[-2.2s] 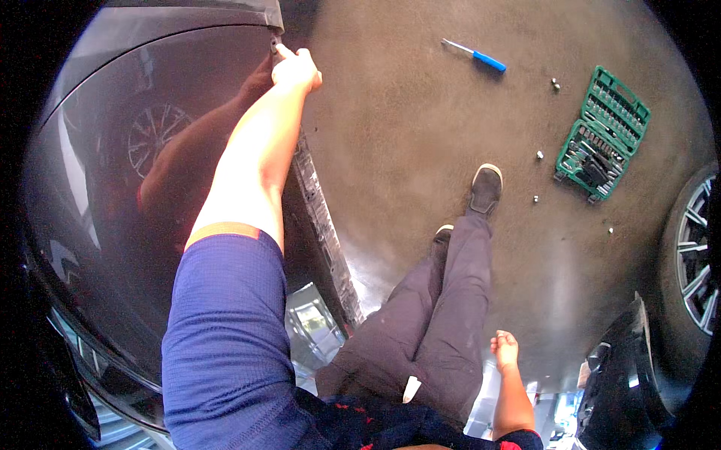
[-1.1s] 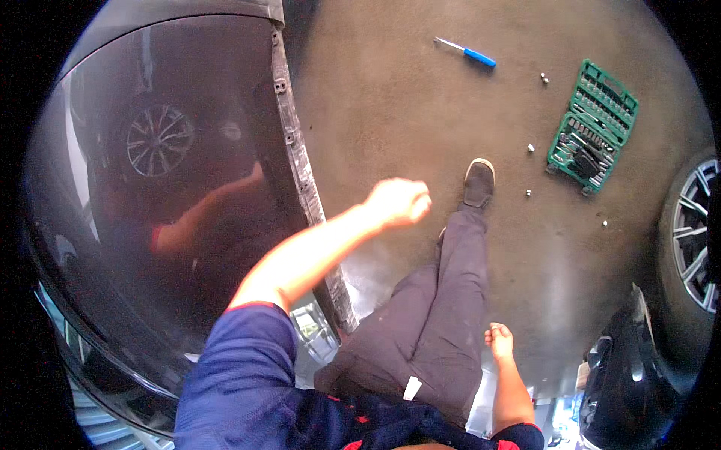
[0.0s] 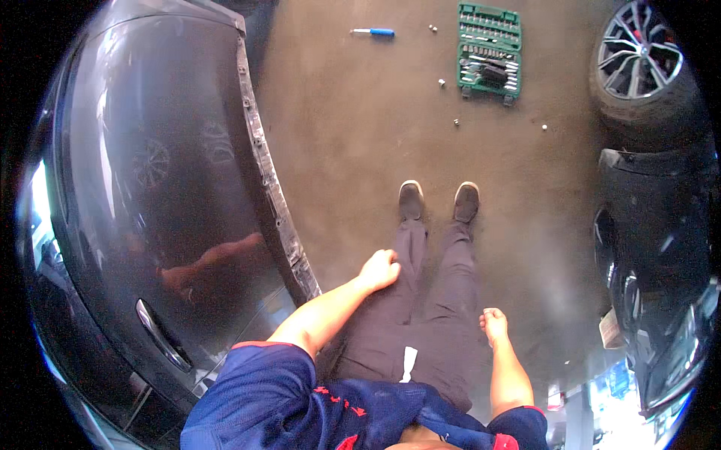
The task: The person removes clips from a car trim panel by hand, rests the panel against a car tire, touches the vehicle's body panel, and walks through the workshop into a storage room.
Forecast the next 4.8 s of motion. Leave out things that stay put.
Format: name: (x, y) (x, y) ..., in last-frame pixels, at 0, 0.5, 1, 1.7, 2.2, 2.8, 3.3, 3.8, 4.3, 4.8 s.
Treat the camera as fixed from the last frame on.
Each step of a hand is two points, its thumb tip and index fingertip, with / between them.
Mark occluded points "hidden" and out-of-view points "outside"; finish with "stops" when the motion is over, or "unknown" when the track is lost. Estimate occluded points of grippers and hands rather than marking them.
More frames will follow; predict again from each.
left hand: (395, 265)/(393, 261) (390, 264)/(390, 256) (348, 229)/(347, 218) (420, 332)/(415, 321) (583, 345)/(583, 346) (502, 423)/(502, 418) (510, 421)/(510, 417) (500, 430)/(501, 426) (508, 430)/(510, 429) outside/(459, 449)
right hand: (485, 309)/(483, 310) (470, 324)/(468, 324) (447, 369)/(445, 366) (463, 398)/(460, 397) (448, 394)/(446, 387) (449, 360)/(450, 356) (487, 366)/(486, 360) (460, 398)/(463, 395) (429, 438)/(430, 436) (421, 428)/(422, 426)

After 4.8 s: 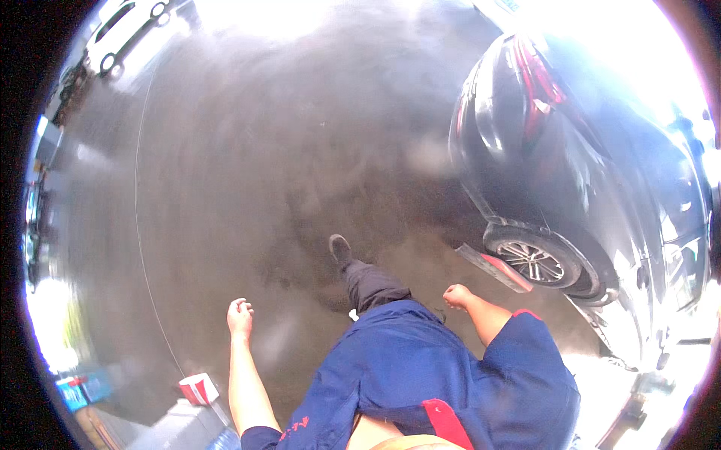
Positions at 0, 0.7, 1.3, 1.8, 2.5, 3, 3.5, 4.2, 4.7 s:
left hand: (243, 309)/(244, 305) (199, 213)/(200, 216) (220, 84)/(222, 86) (247, 115)/(252, 117) (229, 170)/(236, 169) (220, 172)/(226, 169) (226, 187)/(234, 185) (216, 177)/(222, 176) (229, 186)/(236, 185)
right hand: (442, 296)/(440, 298) (291, 122)/(295, 124) (271, 198)/(270, 202) (190, 250)/(188, 251) (264, 318)/(266, 314) (227, 308)/(223, 309) (253, 317)/(253, 314) (241, 307)/(240, 305) (242, 304)/(241, 302)

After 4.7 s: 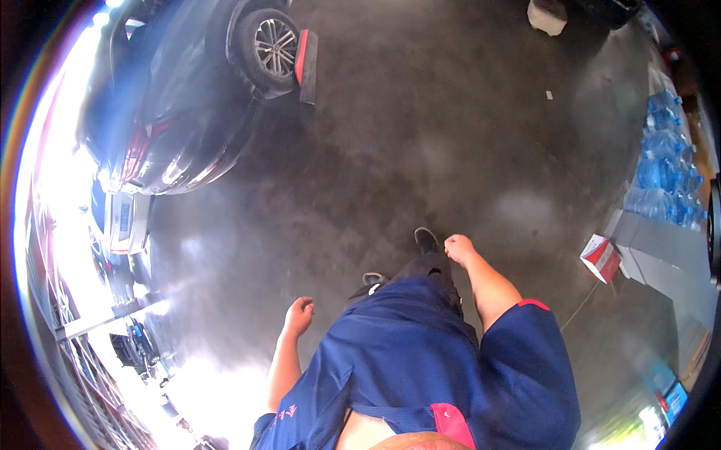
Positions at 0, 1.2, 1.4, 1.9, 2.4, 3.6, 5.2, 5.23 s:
small black plastic trim clip: hidden (325, 79) (335, 74) (364, 64) (376, 92) hidden hidden hidden
left hand: (310, 304)/(310, 299) (325, 80)/(326, 83) (333, 87)/(332, 94) (365, 59)/(365, 68) (378, 88)/(379, 94) (381, 322)/(383, 318) (228, 330)/(229, 328) (231, 332)/(232, 329)
right hand: (447, 244)/(446, 246) (472, 111)/(469, 114) (482, 95)/(481, 100) (480, 69)/(478, 73) (488, 51)/(488, 54) (312, 194)/(313, 192) (335, 388)/(333, 393) (344, 395)/(341, 398)

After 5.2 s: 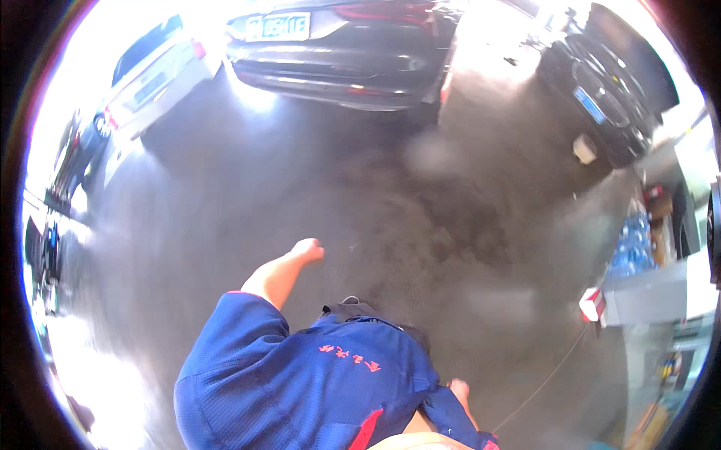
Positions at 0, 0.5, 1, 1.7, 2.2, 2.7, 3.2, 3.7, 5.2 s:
small black plastic trim clip: hidden (442, 357) hidden hidden hidden hidden hidden hidden (662, 379)
left hand: (321, 251)/(318, 252) (438, 358)/(436, 354) (534, 415)/(532, 410) (570, 412)/(568, 410) (586, 430)/(583, 427) outside (636, 402)/(635, 400) (626, 417)/(624, 417) (661, 381)/(660, 381)
right hand: (453, 375)/(452, 379) outside outside outside (596, 439)/(595, 441) (612, 429)/(611, 427) (608, 449)/(607, 449) (631, 426)/(630, 426) (646, 413)/(645, 414)

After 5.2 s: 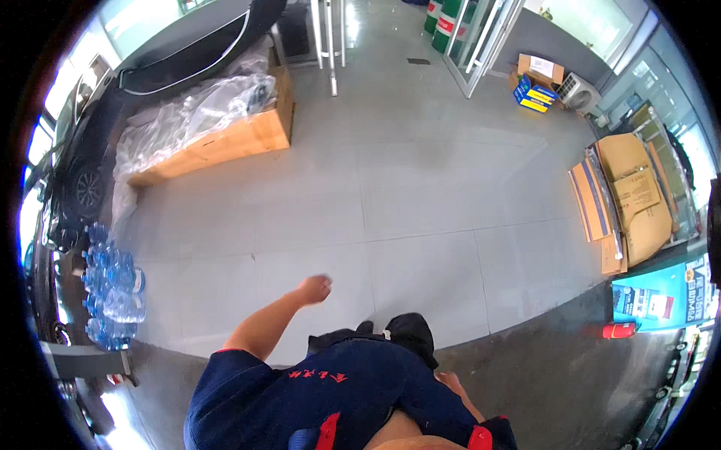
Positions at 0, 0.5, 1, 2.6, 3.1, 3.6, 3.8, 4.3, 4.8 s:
small black plastic trim clip: (328, 280) (346, 214) hidden hidden hidden hidden hidden hidden hidden
left hand: (337, 286)/(337, 285) (349, 212)/(346, 214) (384, 85)/(382, 87) (374, 10)/(373, 12) outside outside outside outside outside
right hand: (439, 380)/(438, 382) (488, 183)/(488, 188) (471, 116)/(472, 119) outside outside outside outside outside outside

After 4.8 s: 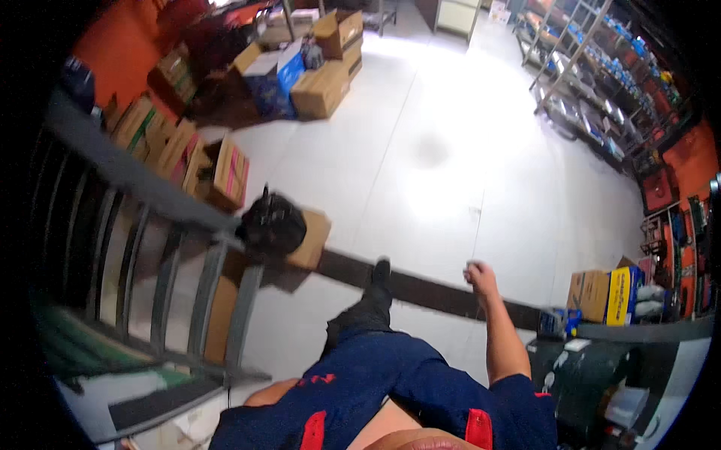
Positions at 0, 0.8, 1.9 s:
left hand: (305, 376)/(304, 376) (374, 125)/(370, 130) (384, 33)/(383, 34)
right hand: (469, 267)/(466, 265) (474, 82)/(473, 86) (445, 5)/(444, 6)

